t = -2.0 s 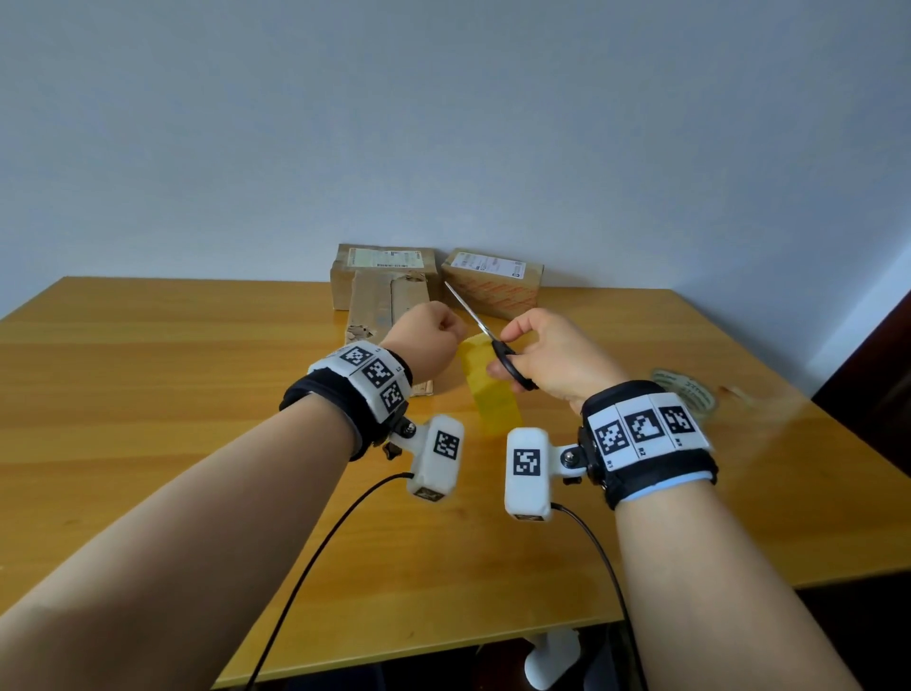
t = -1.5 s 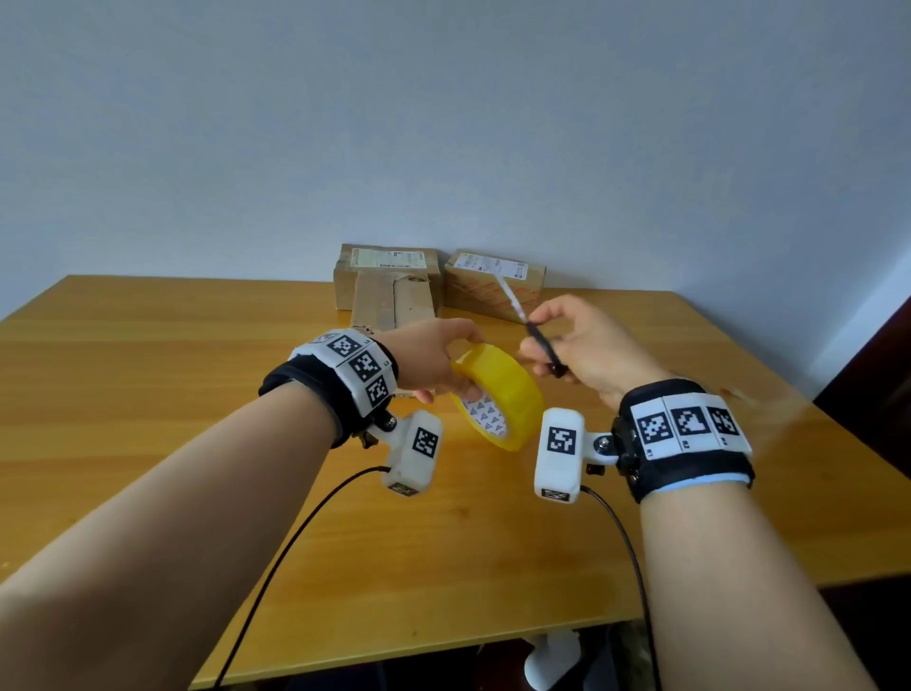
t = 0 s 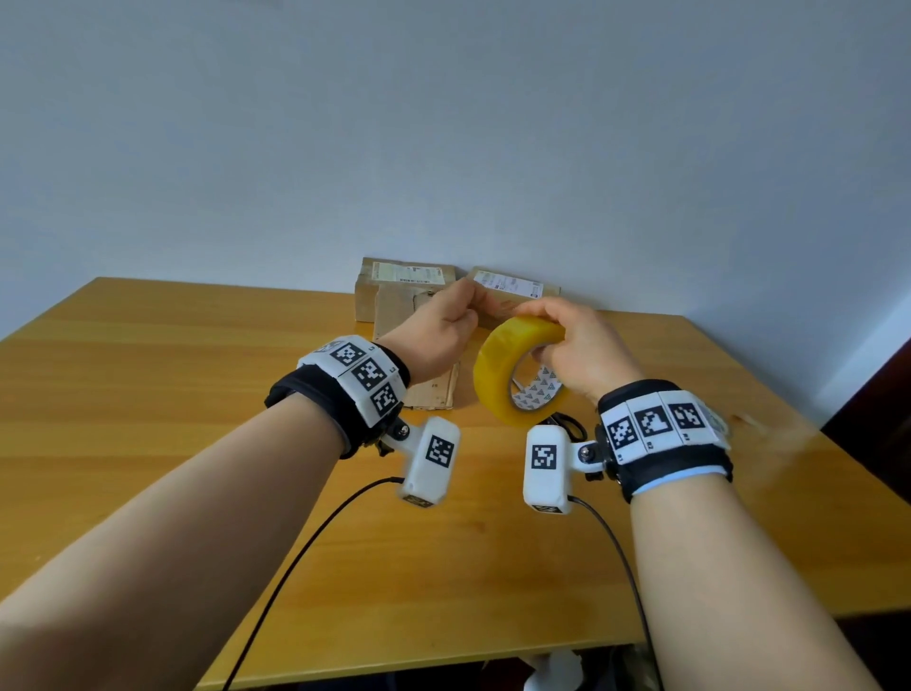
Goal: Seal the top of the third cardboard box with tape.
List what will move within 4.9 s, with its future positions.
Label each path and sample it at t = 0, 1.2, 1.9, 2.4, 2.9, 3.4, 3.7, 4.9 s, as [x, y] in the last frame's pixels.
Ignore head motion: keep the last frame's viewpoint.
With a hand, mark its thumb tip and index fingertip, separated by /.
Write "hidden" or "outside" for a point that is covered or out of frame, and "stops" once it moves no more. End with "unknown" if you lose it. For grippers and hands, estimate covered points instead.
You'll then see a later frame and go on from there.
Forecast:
yellow tape roll: [521, 370] [435, 293] [431, 273] [447, 294] [445, 303] [474, 310] [452, 309] [500, 336]
left hand: [465, 311]/[486, 311] [386, 231]/[392, 241] [331, 298]/[330, 312] [345, 342]/[344, 351] [346, 354]/[341, 361] [354, 364]/[360, 362] [378, 330]/[360, 325] [396, 321]/[402, 329]
right hand: [539, 351]/[512, 308] [418, 345]/[434, 313] [458, 277]/[442, 232] [483, 285]/[447, 241] [474, 293]/[440, 250] [499, 301]/[477, 258] [470, 291]/[462, 249] [525, 316]/[494, 286]

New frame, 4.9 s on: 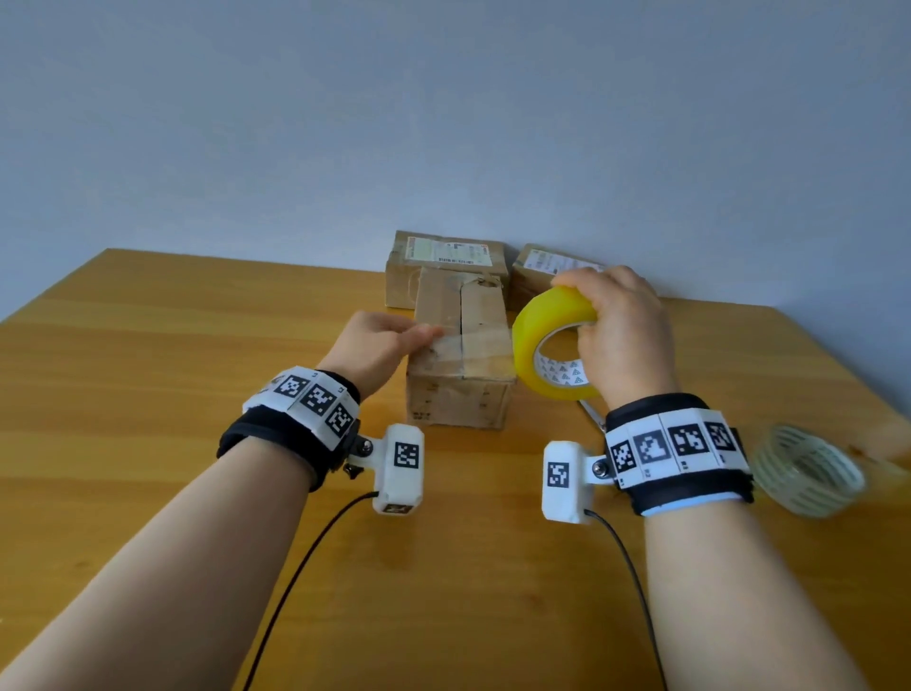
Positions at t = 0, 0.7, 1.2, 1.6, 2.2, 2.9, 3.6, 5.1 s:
black-handled scissors: [596, 419] [596, 419] [596, 419] [596, 419] [596, 419] [596, 419] [608, 437] [508, 334]
yellow tape roll: [565, 345] [568, 344] [564, 352] [562, 380] [544, 395] [545, 417] [547, 422] [495, 459]
long cardboard box with a top seam: [461, 348] [461, 348] [457, 348] [459, 350] [458, 361] [470, 366] [468, 380] [604, 380]
left hand: [435, 322]/[441, 331] [465, 343]/[436, 329] [433, 322]/[427, 315] [450, 311]/[454, 313] [450, 338]/[458, 337] [470, 360]/[464, 359] [484, 386]/[486, 371] [493, 385]/[486, 427]
right hand: [600, 320]/[561, 280] [585, 321]/[582, 267] [590, 335]/[593, 308] [572, 365]/[581, 344] [540, 379]/[555, 356] [556, 380]/[583, 374] [616, 471]/[648, 481] [536, 377]/[526, 349]

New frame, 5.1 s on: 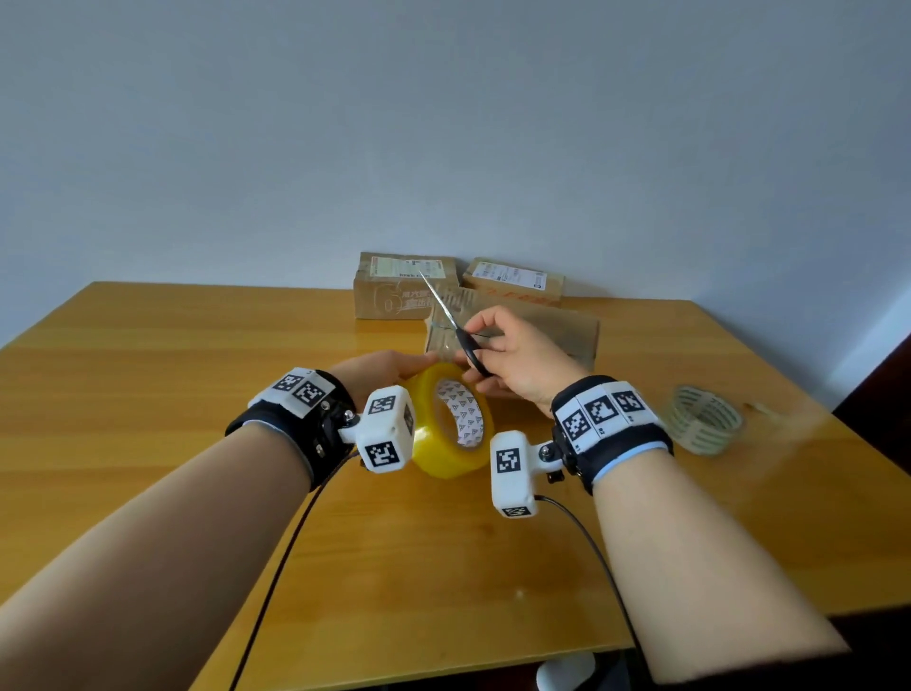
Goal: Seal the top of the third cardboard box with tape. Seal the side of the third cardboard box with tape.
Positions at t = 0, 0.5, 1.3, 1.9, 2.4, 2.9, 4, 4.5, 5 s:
black-handled scissors: [460, 331] [447, 320] [533, 345] [531, 386] [513, 386] [465, 390] [415, 415] stops
yellow tape roll: [447, 419] [450, 415] [445, 414] [446, 416] [431, 420] [379, 402] [372, 344] [375, 331] [417, 343]
long cardboard box with a top seam: [512, 339] [532, 359] [524, 375] [524, 375] [524, 375] [524, 375] [514, 364] [487, 351] [556, 364]
left hand: [441, 361]/[438, 395] [450, 356]/[443, 379] [432, 367]/[447, 370] [440, 368]/[449, 364] [419, 384]/[432, 376] [382, 344]/[392, 353] [373, 297]/[378, 294] [376, 279]/[381, 276] [424, 302]/[422, 298]
right hand: [476, 354]/[467, 333] [466, 343]/[459, 322] [524, 358]/[530, 360] [510, 370]/[515, 391] [495, 387]/[502, 385] [475, 395]/[470, 387] [465, 356]/[467, 356] [435, 346]/[440, 351] [408, 321]/[423, 292]

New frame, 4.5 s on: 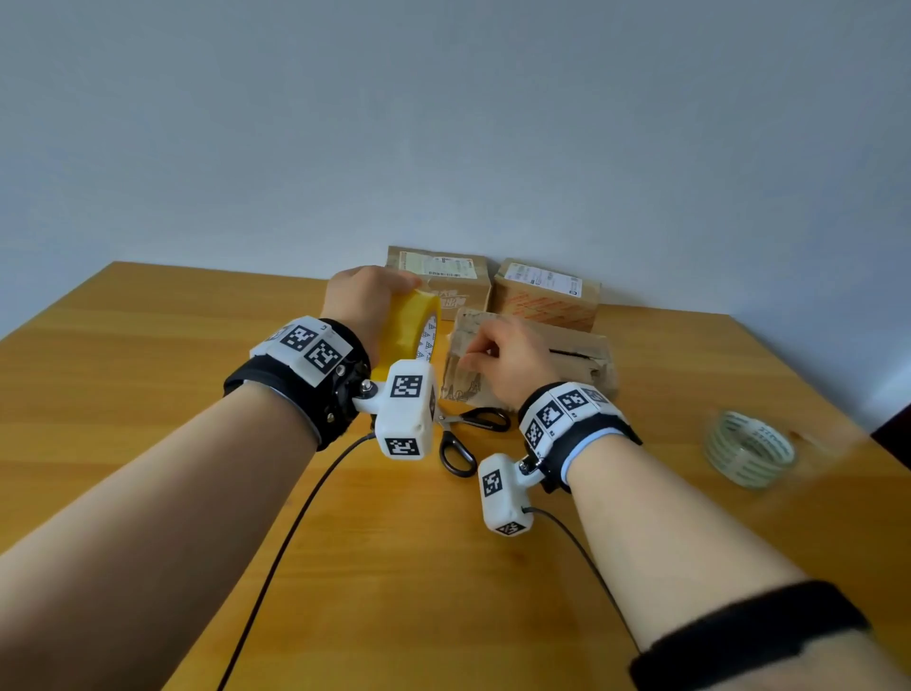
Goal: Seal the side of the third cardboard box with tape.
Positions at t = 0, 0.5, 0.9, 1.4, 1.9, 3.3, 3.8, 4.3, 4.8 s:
yellow tape roll: [410, 336] [458, 354] [496, 394] [468, 351] [448, 321] [615, 438] [608, 423] [638, 427] [638, 427]
long cardboard box with a top seam: [530, 365] [607, 386] [607, 386] [607, 386] [607, 386] [604, 375] [476, 358] [487, 352] [459, 355]
left hand: [414, 280]/[420, 277] [465, 308]/[464, 304] [520, 327]/[481, 299] [510, 367]/[458, 283] [493, 329]/[431, 252] [581, 401]/[531, 326] [411, 369]/[407, 307] [412, 270]/[405, 270] [496, 285]/[481, 294]
right hand: [468, 353]/[474, 359] [447, 328]/[463, 296] [495, 328]/[496, 326] [482, 313]/[487, 316] [481, 301]/[491, 301] [600, 453]/[624, 444] [602, 448]/[617, 428] [555, 366]/[569, 330] [547, 353]/[530, 334]

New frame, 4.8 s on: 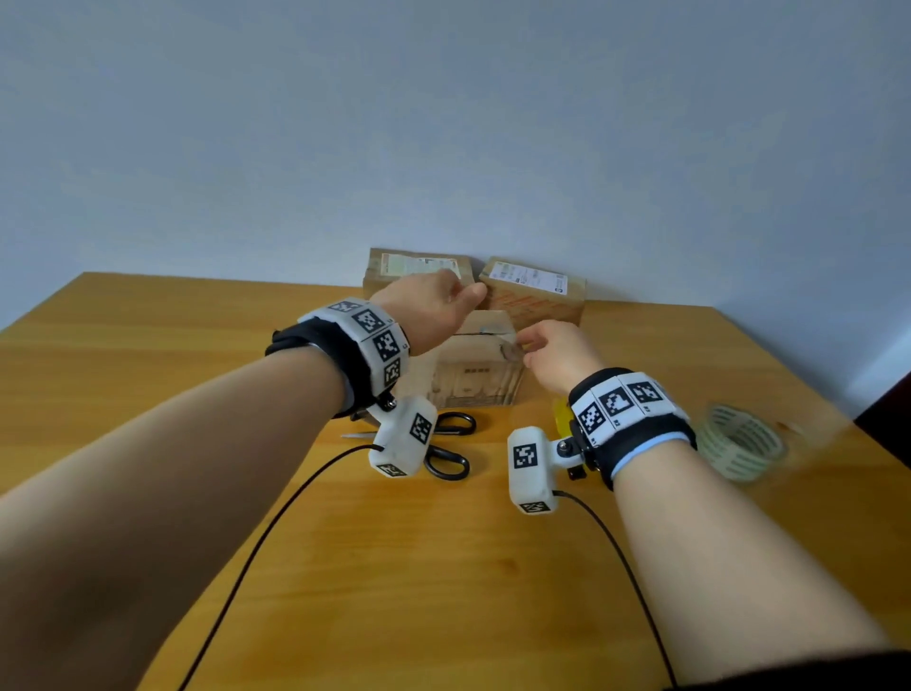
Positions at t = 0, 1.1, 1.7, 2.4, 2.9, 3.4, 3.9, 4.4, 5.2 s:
yellow tape roll: [568, 416] [568, 416] [568, 416] [568, 416] [568, 416] [568, 416] [599, 419] [531, 362] [517, 375]
long cardboard box with a top seam: [444, 359] [401, 362] stops
left hand: [478, 286]/[464, 296] [463, 348]/[457, 334] [455, 357]/[459, 353] [454, 345]/[456, 345] [407, 378]/[408, 381] [374, 413]/[381, 419] [455, 413]/[461, 421] [486, 338]/[505, 316] [439, 295]/[437, 299]
right hand: [533, 354]/[516, 334] [474, 348]/[477, 342] [472, 348]/[470, 342] [487, 355]/[483, 358] [452, 425]/[447, 425] [535, 390]/[517, 389] [598, 455]/[611, 438] [548, 389]/[534, 362] [468, 334]/[498, 337]

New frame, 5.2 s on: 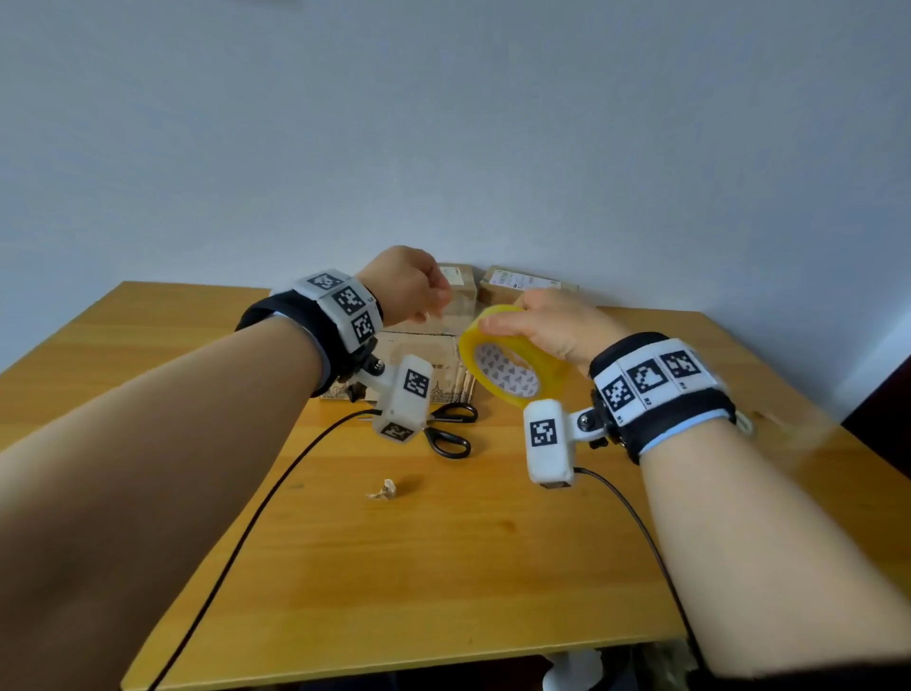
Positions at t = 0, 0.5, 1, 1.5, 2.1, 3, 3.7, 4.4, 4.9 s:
yellow tape roll: [511, 356] [520, 393] [534, 399] [515, 397] [502, 406] [492, 403] [493, 404] [489, 398] [493, 387]
long cardboard box with a top seam: [410, 363] [410, 363] [410, 363] [410, 363] [410, 363] [410, 363] [409, 363] [402, 348] [395, 337]
left hand: [445, 291]/[443, 295] [430, 298]/[447, 301] [434, 366]/[444, 314] [481, 303]/[472, 303] [467, 317]/[465, 318] [473, 326]/[465, 324] [469, 326]/[494, 322] [439, 352]/[494, 327] [448, 337]/[476, 313]
right hand: [469, 322]/[495, 327] [488, 334]/[485, 348] [504, 350]/[504, 366] [497, 340]/[492, 357] [473, 339]/[481, 372] [477, 347]/[472, 374] [478, 348]/[476, 376] [475, 343]/[475, 373] [476, 331]/[488, 351]

